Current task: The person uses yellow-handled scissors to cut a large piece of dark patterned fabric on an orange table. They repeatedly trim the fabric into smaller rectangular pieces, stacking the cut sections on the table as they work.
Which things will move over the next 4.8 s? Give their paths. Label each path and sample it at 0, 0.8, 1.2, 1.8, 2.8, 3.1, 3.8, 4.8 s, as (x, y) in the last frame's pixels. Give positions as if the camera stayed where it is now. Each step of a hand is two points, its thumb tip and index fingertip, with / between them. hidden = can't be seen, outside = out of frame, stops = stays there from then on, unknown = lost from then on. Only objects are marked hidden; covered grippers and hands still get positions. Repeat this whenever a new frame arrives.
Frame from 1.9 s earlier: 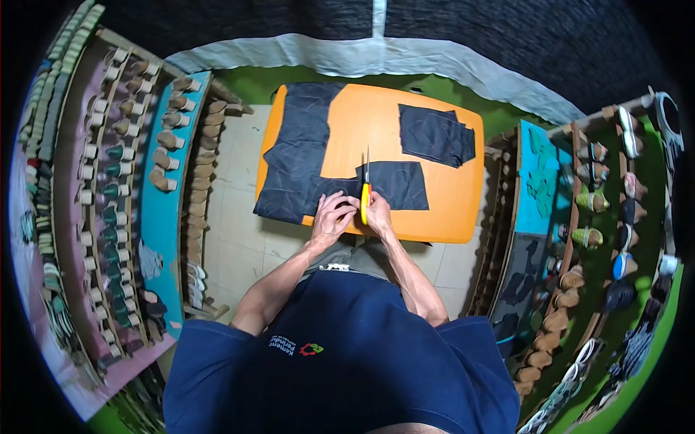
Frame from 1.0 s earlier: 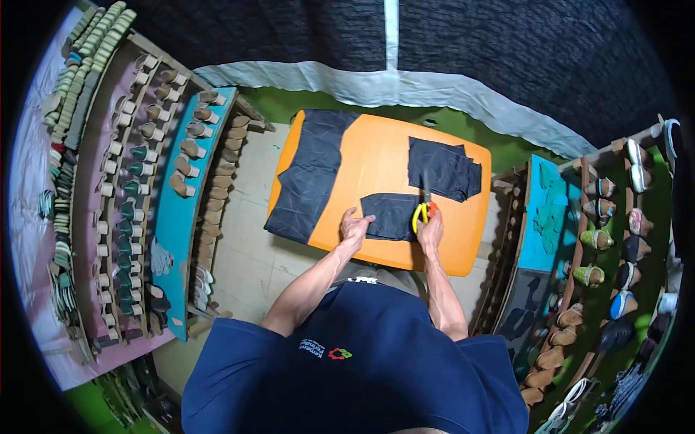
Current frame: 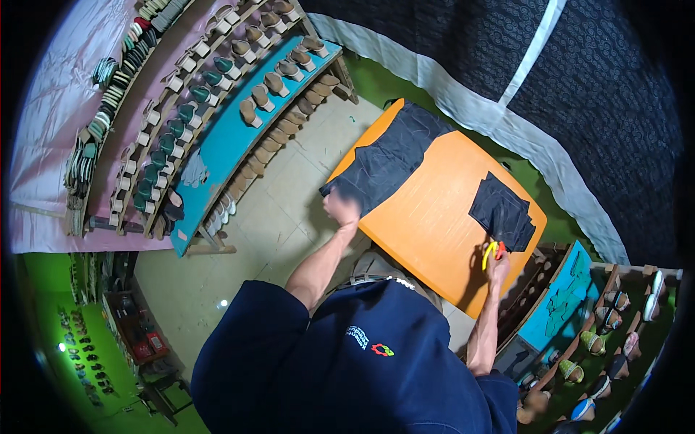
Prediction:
yellow-handled scissors: (495, 245) (422, 217) (413, 174) (480, 119) (503, 311) (419, 269) (392, 237) (381, 226)
long dark patterned fabric strip: (386, 159) (383, 163) (361, 163) (362, 146) (441, 227) (440, 221) (434, 213) (433, 216)
left hand: (347, 201)/(333, 189) (334, 195)/(326, 194) (319, 159)/(318, 158) (300, 182)/(310, 168) (375, 186)/(388, 175) (365, 163)/(369, 148) (386, 198)/(387, 189) (385, 205)/(383, 194)
right hand: (493, 246)/(493, 243) (414, 223)/(424, 229) (410, 167)/(394, 171) (451, 109)/(465, 115) (499, 305)/(497, 306) (407, 271)/(417, 273) (394, 234)/(376, 251) (375, 223)/(369, 246)

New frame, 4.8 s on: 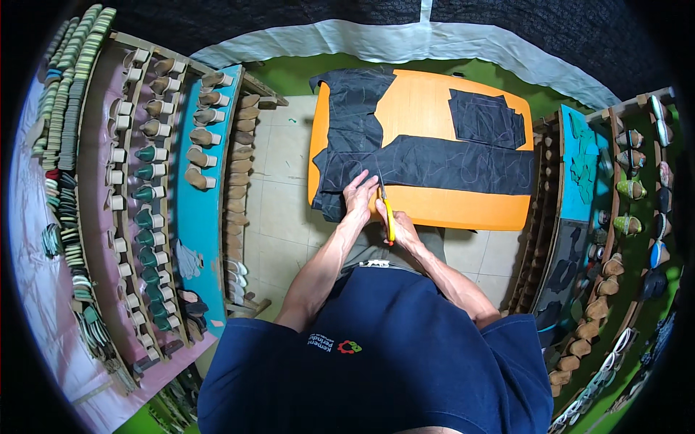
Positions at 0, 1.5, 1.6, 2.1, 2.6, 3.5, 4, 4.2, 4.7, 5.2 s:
yellow-handled scissors: (386, 203) (440, 205) (446, 204) (452, 209) (455, 206) (444, 222) (438, 207) (439, 208) (440, 197) (440, 181)
long dark patterned fabric strip: (429, 164) (497, 161) (497, 161) (497, 161) (475, 163) (472, 166) (468, 169) stops
dark rectangular fabric piece: hidden (437, 109) (453, 96) (481, 116) stops
left hand: (375, 181)/(367, 170) (450, 122)/(438, 95) (474, 114)/(458, 86) (406, 175)/(398, 163) (426, 173)/(416, 164) (426, 179)/(419, 164) (427, 184)/(419, 168) (426, 183)/(419, 168) (425, 181)/(416, 164) (424, 178)/(414, 161)
right hand: (379, 204)/(386, 228) (431, 208)/(436, 224) (437, 209)/(443, 227) (446, 211)/(449, 231) (449, 207)/(452, 231) (440, 221)/(436, 245) (436, 204)/(428, 229) (435, 206)/(432, 232) (436, 195)/(431, 220) (437, 178)/(433, 204)

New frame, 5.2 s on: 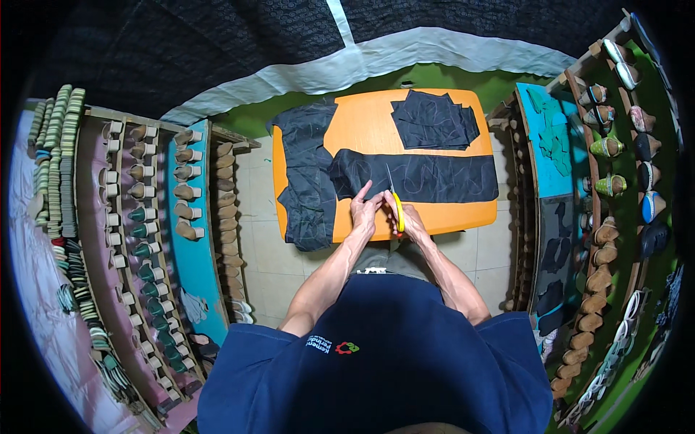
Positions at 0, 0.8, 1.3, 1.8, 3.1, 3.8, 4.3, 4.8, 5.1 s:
yellow-handled scissors: (394, 195) (372, 171) (401, 133) (473, 127) (406, 235) (395, 228) (396, 220) (391, 209) (390, 206)
long dark patterned fabric strip: (415, 177) (411, 168) (450, 167) (418, 173) (408, 182) stops
dark rectangular fabric piece: hidden hidden (360, 153) (432, 119) stops
left hand: (382, 194)/(371, 180) (363, 189)/(349, 175) (379, 186)/(348, 160) (379, 193)/(352, 175) (381, 210)/(376, 197) (387, 206)/(379, 192) (382, 205)/(373, 192) (378, 202)/(369, 190) (376, 202)/(366, 189)
right hand: (389, 194)/(393, 218) (362, 171)/(377, 194) (380, 158)/(391, 147) (466, 136)/(476, 137) (403, 240)/(408, 257) (390, 228)/(392, 250) (390, 219)/(391, 242) (386, 207)/(386, 230) (385, 204)/(388, 228)

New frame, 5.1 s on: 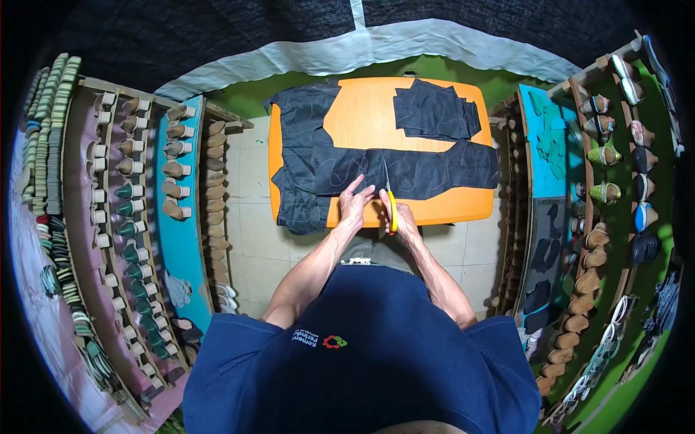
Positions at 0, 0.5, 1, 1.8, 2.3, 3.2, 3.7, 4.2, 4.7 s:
yellow-handled scissors: (389, 193) (384, 178) (373, 157) (473, 135) (422, 228) (400, 207) (401, 205) (400, 193) (399, 183)
long dark patterned fabric strip: (407, 171) (404, 169) (434, 163) (417, 168) (395, 171) stops
dark rectangular fabric piece: hidden hidden (332, 172) (434, 110) stops
left hand: (373, 188)/(364, 175) (369, 185)/(359, 173) (353, 191)/(324, 170) (378, 185)/(353, 160) (347, 187)/(323, 169) (390, 188)/(384, 178) (387, 188)/(380, 178) stops
right hand: (384, 191)/(385, 215) (379, 175)/(381, 202) (351, 175)/(362, 173) (464, 144)/(474, 151) (418, 238)/(431, 240) (397, 208)/(391, 229) (397, 207)/(396, 229) (395, 196)/(397, 218) (395, 184)/(397, 206)

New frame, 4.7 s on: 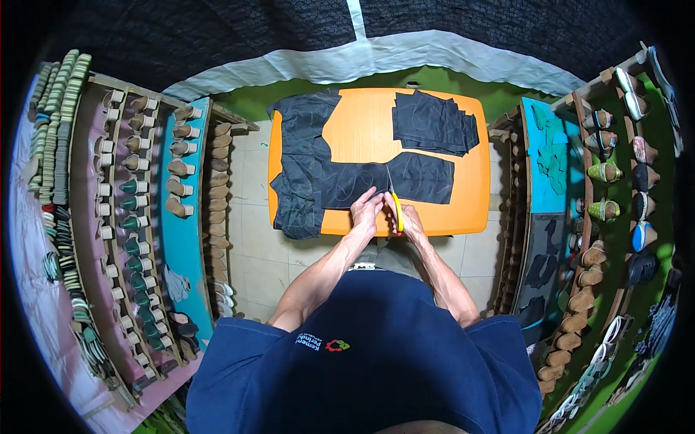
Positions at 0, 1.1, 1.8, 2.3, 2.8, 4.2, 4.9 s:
yellow-handled scissors: (393, 194) (450, 114) (444, 173) (473, 121) (445, 164) (430, 188) (384, 233)
long dark patterned fabric strip: (389, 180) (422, 180) (415, 184) (434, 132) (434, 124) stops
narrow wrinkled dark fabric strip: (303, 164) (303, 164) (303, 164) (303, 164) (303, 160) (364, 184) (392, 184)
dark rectangular fabric piece: hidden (406, 131) (428, 123) hidden hidden hidden hidden
left hand: (380, 196)/(374, 187) (388, 146)/(367, 131) (393, 190)/(373, 170) (415, 138)/(393, 119) (309, 201)/(295, 196) (330, 158)/(333, 157) (355, 192)/(346, 196)
right hand: (389, 195)/(391, 217) (441, 134)/(444, 124) (442, 190)/(451, 174) (466, 131)/(472, 125) (443, 173)/(444, 166) (421, 220)/(428, 201) (380, 241)/(391, 247)

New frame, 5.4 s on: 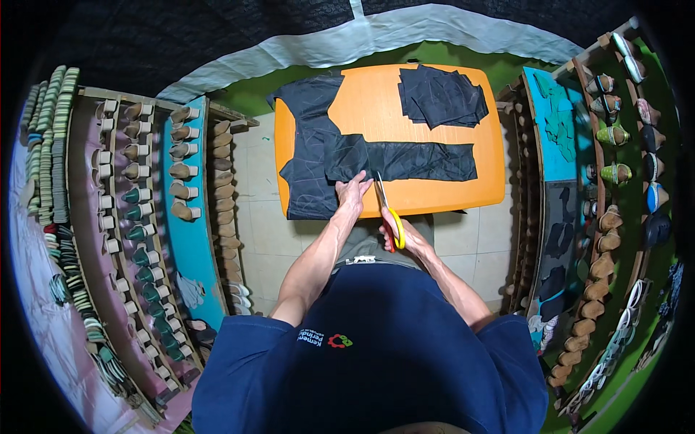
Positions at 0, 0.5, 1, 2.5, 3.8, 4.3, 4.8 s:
yellow-handled scissors: (389, 209) (381, 200) (379, 188) (463, 67) (435, 203) stops
narrow wrinkled dark fabric strip: (400, 161) (401, 163) (400, 165) (424, 162) stops
left hand: (367, 174)/(342, 178) (370, 181)/(353, 180) (369, 180)/(352, 181) (386, 183)/(377, 171) (413, 180)/(419, 171) stops
right hand: (386, 210)/(385, 234) (375, 201)/(376, 226) (374, 191)/(375, 214) (469, 86)/(472, 74) (432, 202)/(429, 225) stops

